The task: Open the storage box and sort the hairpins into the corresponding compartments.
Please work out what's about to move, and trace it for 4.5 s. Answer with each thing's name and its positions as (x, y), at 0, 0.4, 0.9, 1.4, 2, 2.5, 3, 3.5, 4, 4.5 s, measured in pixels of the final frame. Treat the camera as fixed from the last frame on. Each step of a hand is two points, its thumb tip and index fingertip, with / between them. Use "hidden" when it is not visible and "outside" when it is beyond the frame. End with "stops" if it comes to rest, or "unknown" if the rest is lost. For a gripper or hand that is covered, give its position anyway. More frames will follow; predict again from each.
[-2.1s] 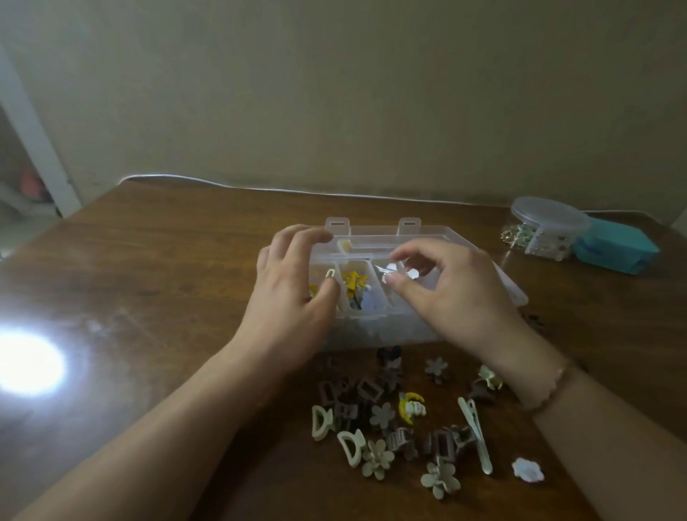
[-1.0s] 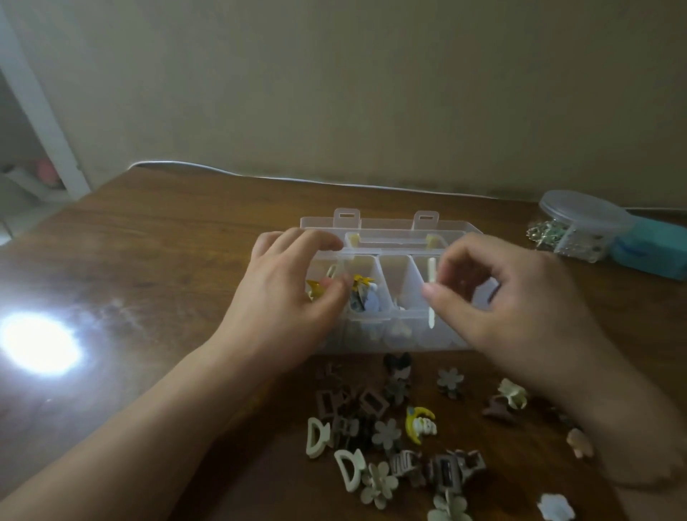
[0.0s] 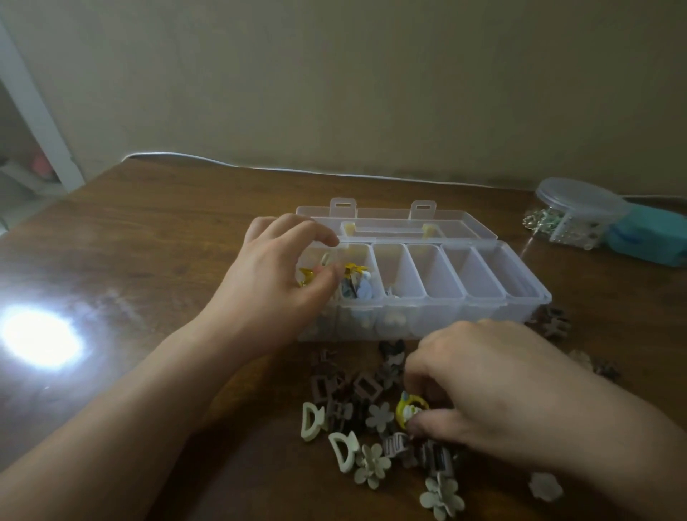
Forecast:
clear compartment storage box: (415, 288) (412, 290) (417, 291) (417, 293) (414, 289) (412, 287) (408, 286) (415, 291) (365, 269) (402, 279)
yellow crescent hair clip: (410, 410) (397, 277) (383, 284) stops
white scalloped hair clip: (545, 487) (545, 487) (545, 487) (593, 452) (573, 432) (472, 354) (393, 294) (393, 294) hidden hidden
small peach hair clip: (570, 426) (570, 426) (570, 426) (570, 426) (562, 428) (467, 368) (384, 317) (311, 271) stops
left hand: (342, 260)/(341, 240) (342, 261)/(343, 238) (344, 257)/(342, 236) (343, 260)/(339, 237) (344, 257)/(340, 239) (342, 257)/(340, 239) (343, 257)/(340, 240) (352, 282)/(347, 234) (312, 296)/(299, 229) (343, 310)/(339, 247)
right hand: (384, 418)/(404, 389) (398, 271)/(395, 261) (521, 369)/(498, 335) (581, 440)/(550, 413) (540, 443)/(532, 424) (533, 383)/(542, 370) (454, 213)/(445, 220) (575, 308)/(541, 291) (592, 340)/(528, 319) (487, 362)/(458, 344)

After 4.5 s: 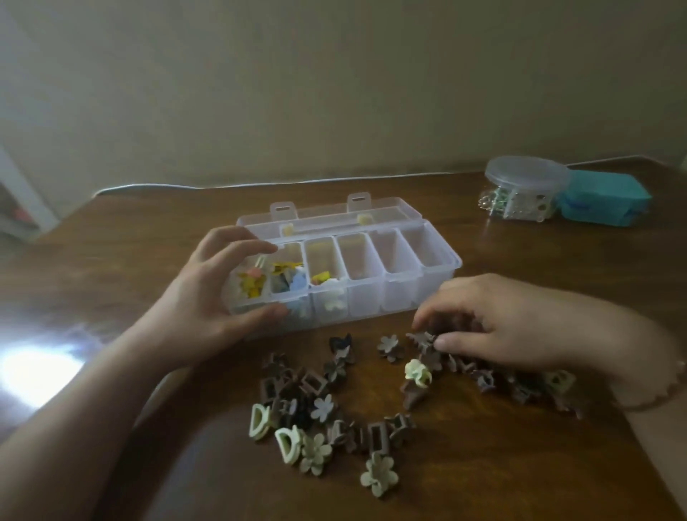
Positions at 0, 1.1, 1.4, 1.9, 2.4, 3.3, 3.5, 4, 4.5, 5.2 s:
clear compartment storage box: (341, 276) (335, 286) (342, 284) (342, 285) stops
small black claw clip: (340, 344) (340, 344) (340, 344) (333, 342) (317, 346) stops
left hand: (283, 313)/(281, 255) (278, 331)/(286, 259) (280, 333)/(287, 265) (278, 333)/(288, 265) (277, 331)/(287, 258) (278, 332)/(284, 239) (278, 334)/(285, 242) stops
right hand: (425, 344)/(399, 330) (336, 323)/(339, 332) (339, 348)/(296, 333) (362, 344)/(305, 337) (332, 298)/(323, 292) (323, 309)/(322, 306) (354, 378)/(315, 375) (334, 323)/(324, 325) (348, 304)/(342, 300) (321, 286)/(325, 268)

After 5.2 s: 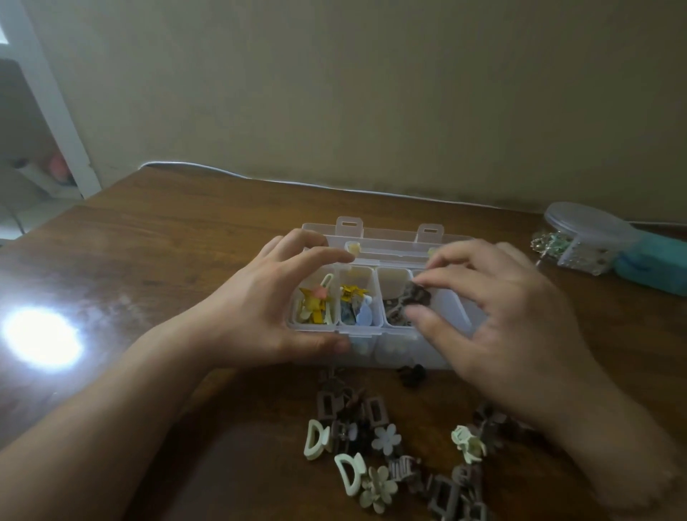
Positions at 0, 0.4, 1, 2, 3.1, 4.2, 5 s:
clear compartment storage box: (414, 312) (392, 312) (350, 308) (371, 315) stops
small black claw clip: (411, 376) (411, 376) (411, 376) (408, 393) hidden hidden hidden
taupe toothed claw clip: (404, 468) (404, 468) (404, 468) (404, 468) (404, 468) (403, 308) (389, 322)
dark taupe rectangular claw clip: (442, 495) (442, 495) (442, 495) (442, 495) (442, 495) (442, 495) (430, 484)
left hand: (349, 347)/(360, 255) (317, 337)/(332, 245) (268, 220)/(272, 222) (291, 245)/(290, 236) stops
right hand: (409, 308)/(405, 288) (460, 430)/(421, 374) (472, 400)/(459, 376) (408, 434)/(387, 402) (436, 346)/(417, 312) (408, 336)/(410, 325) (406, 492)/(372, 450)

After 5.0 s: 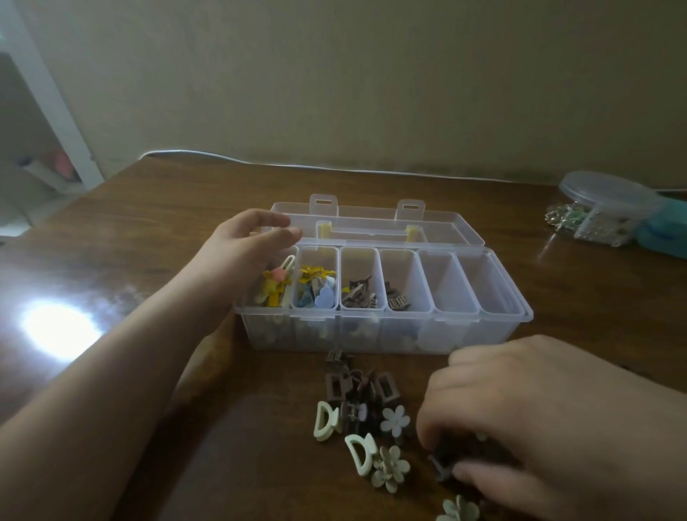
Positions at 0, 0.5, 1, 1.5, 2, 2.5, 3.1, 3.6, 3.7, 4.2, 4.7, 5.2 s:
brown rectangular claw clip: (385, 388) (385, 388) (385, 388) (385, 388) (385, 388) (385, 388) (385, 388) (385, 388) (385, 388) (385, 388) (381, 393) (465, 279)
dark taupe rectangular claw clip: (444, 464) (420, 296) hidden hidden hidden hidden hidden hidden hidden hidden hidden hidden
small mauve claw clip: (482, 455) (482, 455) (482, 455) (482, 455) (482, 455) (458, 336) hidden hidden hidden hidden hidden hidden
mauve square claw clip: hidden hidden hidden hidden hidden hidden (540, 399) (532, 397) (531, 408) (399, 295) hidden hidden
right hand: (419, 472)/(383, 431) (431, 299)/(424, 287) unknown

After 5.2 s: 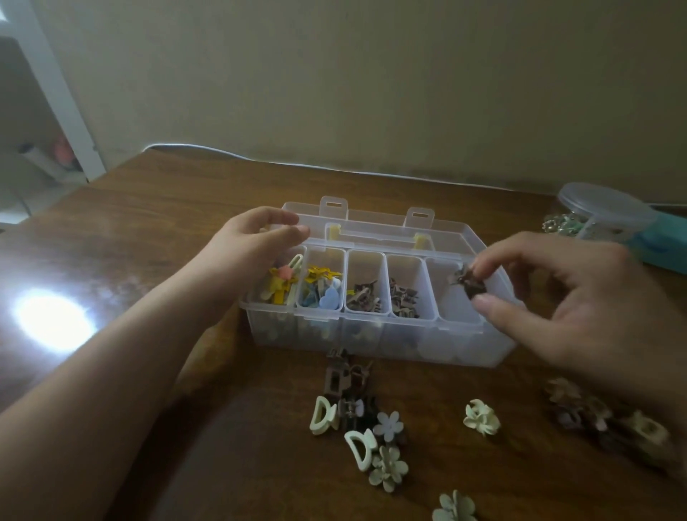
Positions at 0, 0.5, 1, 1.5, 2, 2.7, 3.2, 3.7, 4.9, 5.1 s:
gray flower claw clip: (389, 426) (386, 429) (463, 303) hidden hidden hidden hidden hidden hidden hidden
tan flower claw clip: (562, 391) (562, 391) (562, 391) (562, 391) (563, 391) (455, 282) (438, 300) stops
small gray-purple claw clip: (568, 417) (568, 417) (568, 417) (568, 417) (568, 417) (568, 417) (568, 417) (580, 393) hidden hidden
left hand: (306, 230)/(304, 220) (304, 230)/(303, 221) (304, 232)/(305, 221) (314, 234)/(307, 222) (311, 237)/(310, 224) (317, 244)/(307, 224) (314, 236)/(306, 221) (303, 231)/(305, 220) (308, 234)/(308, 222) (309, 235)/(310, 222)
right hand: (469, 306)/(465, 284) (403, 439)/(385, 425) (472, 315)/(460, 304) (471, 308)/(444, 282) (556, 406)/(535, 361) (461, 299)/(463, 279) (569, 355)/(532, 301) (574, 400)/(549, 379) (657, 390)/(623, 349) (650, 396)/(625, 367)

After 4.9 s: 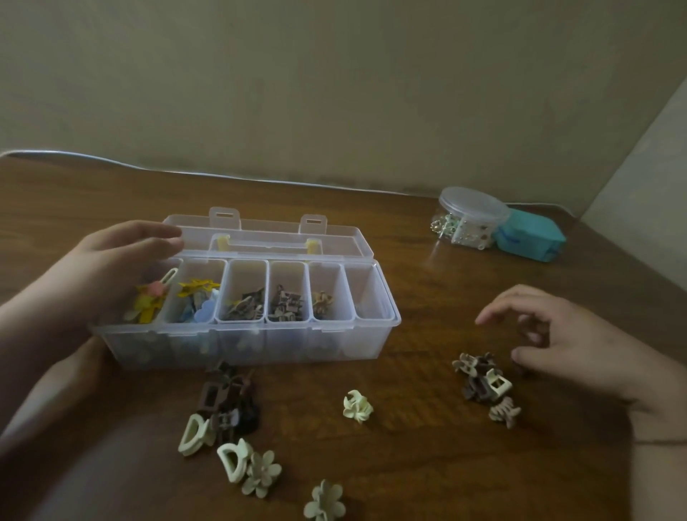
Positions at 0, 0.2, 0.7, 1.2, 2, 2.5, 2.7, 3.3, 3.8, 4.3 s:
small dark brown claw clip: (484, 363) (484, 363) (484, 363) (484, 363) (379, 277) hidden hidden hidden hidden hidden
dark square claw clip: (477, 389) (477, 389) (477, 389) (477, 389) (477, 389) (477, 389) (477, 389) (390, 279) (317, 300) (317, 300)
left hand: (177, 247)/(189, 234) (179, 247)/(192, 234) (179, 248)/(193, 234) (192, 251)/(194, 238) (180, 250)/(193, 237) stops
right hand: (503, 357)/(473, 326) (498, 362)/(477, 341) (340, 286)/(329, 271) (464, 314)/(456, 294) (383, 293)/(372, 276) (443, 322)/(437, 300) (470, 424)/(435, 356) (397, 301)/(404, 287) (342, 308)/(335, 309) (372, 290)/(347, 268)

